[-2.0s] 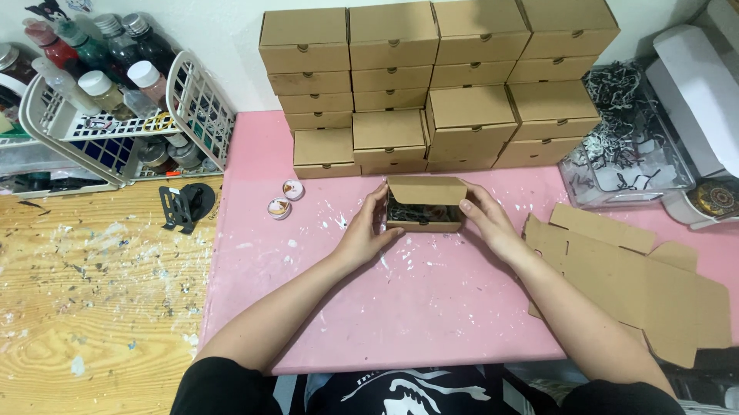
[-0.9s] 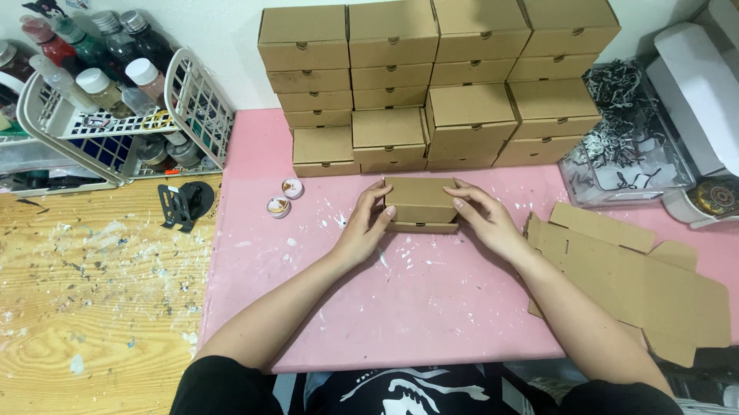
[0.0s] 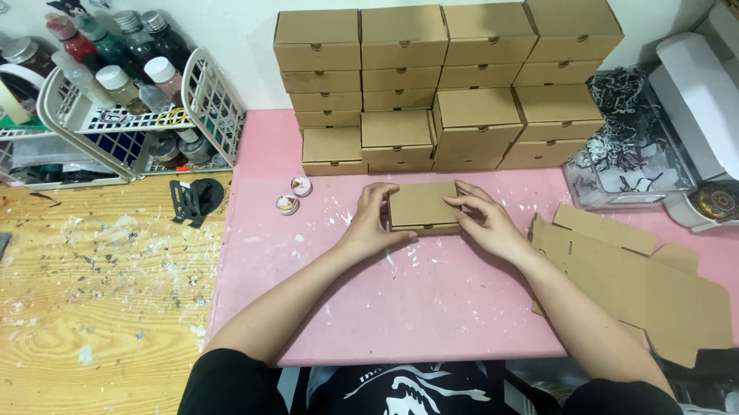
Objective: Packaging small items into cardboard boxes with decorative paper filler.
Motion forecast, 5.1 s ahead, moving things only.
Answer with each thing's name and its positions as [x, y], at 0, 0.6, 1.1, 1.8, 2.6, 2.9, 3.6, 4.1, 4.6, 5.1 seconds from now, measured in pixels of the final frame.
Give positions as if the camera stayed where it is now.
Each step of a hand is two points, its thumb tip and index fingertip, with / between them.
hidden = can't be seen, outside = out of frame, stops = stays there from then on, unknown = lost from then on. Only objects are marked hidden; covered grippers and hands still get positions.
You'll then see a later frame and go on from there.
small brown cardboard box: [424, 207] [321, 147] [326, 140] stops
foldable brown cardboard box: [633, 284] [633, 284] [633, 284] [625, 286] [605, 264] [516, 129] [439, 184] [441, 211] [433, 208] [430, 208]
left hand: [413, 237]/[396, 188] [312, 174]/[294, 128] [325, 160]/[292, 126] [395, 179]/[385, 147] [506, 275]/[513, 234] [503, 256]/[514, 229] [399, 247]/[395, 181] [404, 247]/[401, 215] [402, 241]/[398, 197] [402, 243]/[398, 200]
right hand: [461, 216]/[447, 199] [403, 185]/[394, 154] [406, 182]/[394, 147] [517, 223]/[545, 239] [555, 209]/[561, 219] [495, 220]/[489, 190] [431, 260]/[415, 249] [485, 214]/[495, 188] [487, 216]/[483, 186] [483, 239]/[478, 172]

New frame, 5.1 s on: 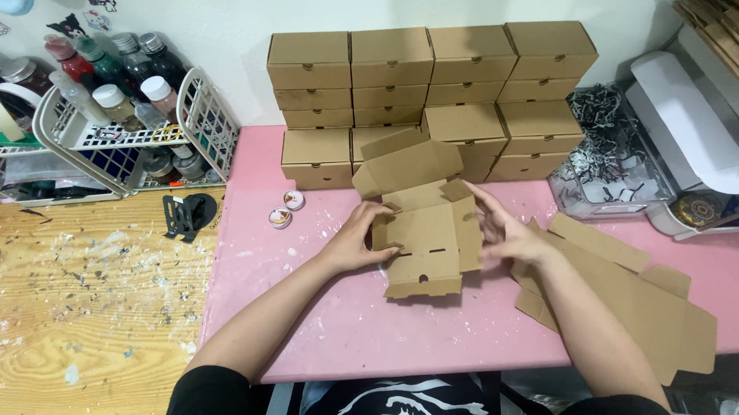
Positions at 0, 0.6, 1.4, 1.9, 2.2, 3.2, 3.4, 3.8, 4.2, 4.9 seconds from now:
left hand: [394, 254]/[389, 211] [390, 296]/[397, 209] [400, 255]/[396, 217] [402, 257]/[391, 248] [403, 261]/[389, 252] [403, 263]/[403, 228] [404, 263]/[403, 230] [403, 269]/[402, 244] [404, 272]/[402, 245] [409, 260]/[404, 218]
right hand: [474, 249]/[468, 183] [442, 263]/[439, 210] [451, 238]/[445, 206] [440, 265]/[440, 250] [439, 263]/[441, 255] [441, 249]/[442, 204] [455, 219]/[455, 201] [466, 210]/[470, 195] [460, 217]/[461, 197] [466, 208]/[470, 187]

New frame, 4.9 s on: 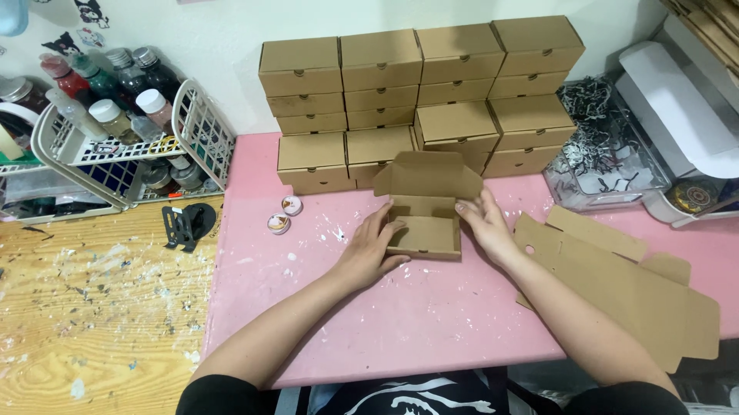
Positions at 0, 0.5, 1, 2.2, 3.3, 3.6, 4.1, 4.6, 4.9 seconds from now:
bunch of shredded paper filler: hidden [588, 145] [585, 142] [498, 122] [415, 164] [424, 177] [428, 191] [419, 220] [417, 229]
left hand: [408, 262]/[401, 220] [399, 252]/[392, 210] [500, 225]/[504, 196] [490, 118]/[495, 117] [416, 158]/[423, 158] [424, 177]/[427, 171] [423, 199]/[424, 182] [405, 213]/[405, 207] [398, 220]/[399, 208]
right hand: [462, 207]/[465, 186] [581, 161]/[591, 129] [602, 153]/[604, 139] [611, 164]/[620, 158] [618, 129]/[619, 131] [526, 147]/[553, 93] [452, 183]/[445, 175] [439, 221]/[431, 206] [438, 214]/[431, 205]

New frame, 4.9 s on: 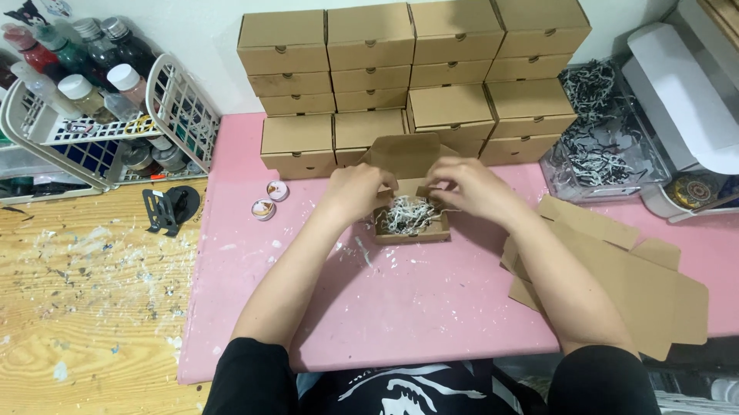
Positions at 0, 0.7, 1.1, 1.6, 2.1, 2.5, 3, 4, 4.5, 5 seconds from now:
bunch of shredded paper filler: [410, 216] [407, 220] [428, 218] [435, 222] [437, 222] [435, 220] [437, 224] [414, 221] stops
small clear plastic bag: hidden hidden hidden hidden hidden hidden [591, 147] [606, 147] [497, 111] [404, 173]
left hand: [390, 206]/[391, 193] [386, 209]/[389, 207] [405, 217]/[407, 216] [409, 237]/[429, 230] [410, 237]/[428, 227] [412, 238]/[426, 225] [431, 227]/[435, 196] [590, 139]/[588, 134] [470, 130]/[463, 123] [389, 167]/[383, 154]
right hand: [432, 201]/[424, 191] [429, 217]/[429, 214] [466, 191]/[459, 183] [576, 174]/[573, 167] [556, 161]/[562, 136] [567, 153]/[563, 149] [622, 126]/[628, 125] [620, 138]/[623, 122] [520, 149]/[512, 130] [420, 201]/[416, 177]

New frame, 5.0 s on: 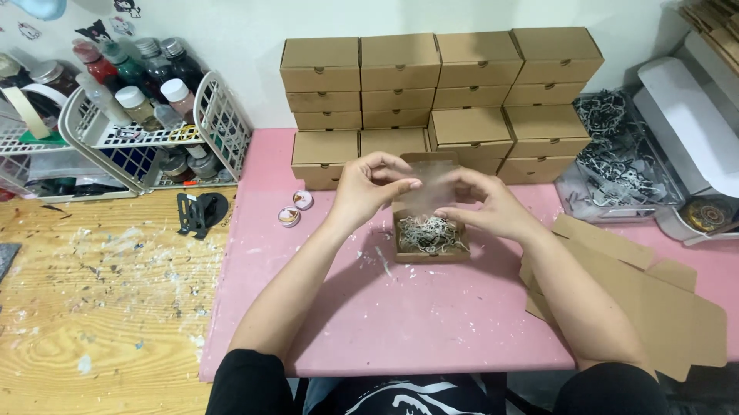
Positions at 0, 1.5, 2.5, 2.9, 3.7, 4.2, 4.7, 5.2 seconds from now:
small clear plastic bag: [427, 188] [400, 204] [321, 138] [344, 184] [409, 251] [407, 248] [412, 232] [418, 197]
small round pink tin: [289, 216] [289, 216] [295, 234] [374, 233] [424, 198] [418, 206] [408, 238] [426, 198]
left hand: [413, 182]/[408, 169] [383, 188]/[375, 183] [315, 150]/[306, 143] [337, 176]/[331, 173] [408, 240]/[406, 234] [412, 237]/[410, 229] [415, 219]/[413, 214] [404, 185]/[393, 162]
right hand: [441, 215]/[438, 192] [425, 243]/[427, 243] [296, 244]/[300, 223] [385, 248]/[375, 225] [440, 203]/[426, 183] [435, 211]/[423, 196] [433, 205]/[425, 192] [446, 197]/[439, 190]

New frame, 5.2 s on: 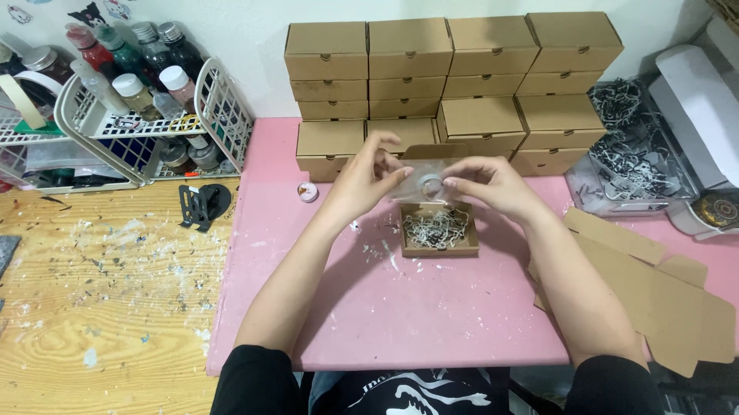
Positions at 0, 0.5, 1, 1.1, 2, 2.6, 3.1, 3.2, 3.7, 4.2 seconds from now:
foldable brown cardboard box: [439, 212] [439, 212] [439, 212] [439, 212] [452, 208] [455, 224] [440, 209] [438, 212] stops
bunch of shredded paper filler: [436, 228] [436, 228] [436, 228] [436, 228] [436, 228] [461, 229] [445, 212] [441, 214] hidden hidden
small clear plastic bag: [423, 184] [439, 190] [434, 224] [433, 225] [442, 226] [446, 229] [431, 214] [430, 217] hidden hidden
small round pink tin: [431, 186] [442, 193] [440, 227] [439, 229] [445, 231] [448, 235] [431, 218] [430, 220] hidden hidden
left hand: [408, 173]/[397, 149] [411, 172]/[407, 173] [411, 209]/[406, 206] [412, 212]/[407, 206] [426, 264]/[406, 203] [430, 260]/[392, 194] [417, 240]/[396, 190] [414, 239]/[394, 193] [417, 231]/[393, 190] [405, 221]/[398, 195]
right hand: [451, 185]/[444, 178] [468, 184]/[475, 164] [458, 225]/[458, 216] [456, 228]/[457, 220] [477, 208]/[473, 204] [475, 209]/[505, 189] [460, 228]/[463, 190] [459, 221]/[464, 189] [454, 225]/[459, 189] [462, 211]/[452, 199]

